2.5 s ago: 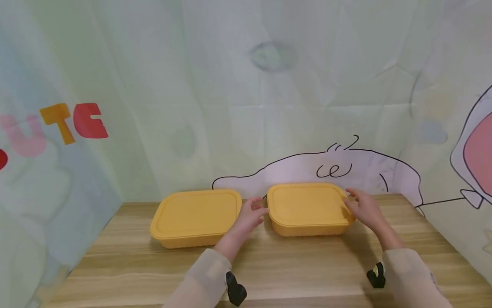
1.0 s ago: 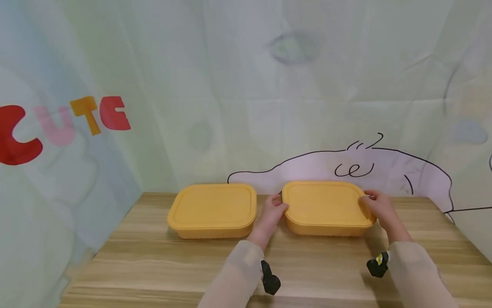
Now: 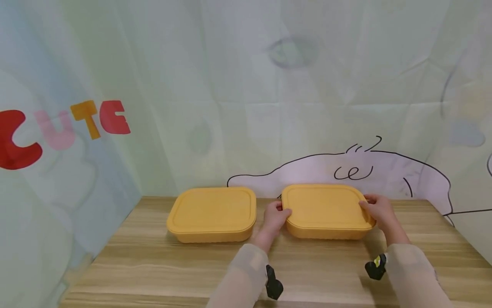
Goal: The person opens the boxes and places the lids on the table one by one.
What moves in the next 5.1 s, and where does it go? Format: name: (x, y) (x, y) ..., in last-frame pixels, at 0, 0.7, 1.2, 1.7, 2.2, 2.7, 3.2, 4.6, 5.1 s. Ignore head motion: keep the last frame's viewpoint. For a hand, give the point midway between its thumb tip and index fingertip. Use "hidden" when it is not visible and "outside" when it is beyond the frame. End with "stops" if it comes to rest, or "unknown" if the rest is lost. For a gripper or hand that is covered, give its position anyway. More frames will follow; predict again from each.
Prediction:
yellow box lid: (327, 207) (328, 208) (329, 210) (329, 210) (329, 210) (330, 212) (330, 214) (333, 222) (334, 225)
yellow plastic box base: (328, 233) (329, 234) (330, 237) (331, 238) (331, 238) (331, 240) (332, 243) (333, 251) (335, 255)
left hand: (279, 207) (280, 208) (281, 210) (280, 211) (280, 211) (280, 212) (281, 215) (280, 222) (280, 223)
right hand: (351, 200) (352, 201) (352, 202) (351, 203) (353, 203) (353, 205) (354, 206) (358, 213) (358, 216)

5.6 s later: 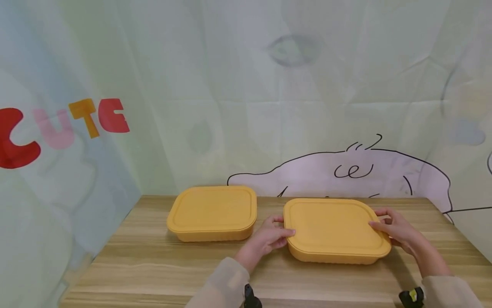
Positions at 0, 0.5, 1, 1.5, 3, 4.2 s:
yellow box lid: (335, 227) (336, 229) (336, 233) (338, 236) (339, 244) (341, 249)
yellow plastic box base: (336, 258) (337, 260) (337, 264) (339, 268) (340, 278) (342, 284)
left hand: (281, 225) (281, 227) (281, 230) (280, 232) (281, 240) (281, 246)
right hand: (360, 218) (360, 220) (361, 223) (364, 227) (367, 233) (368, 238)

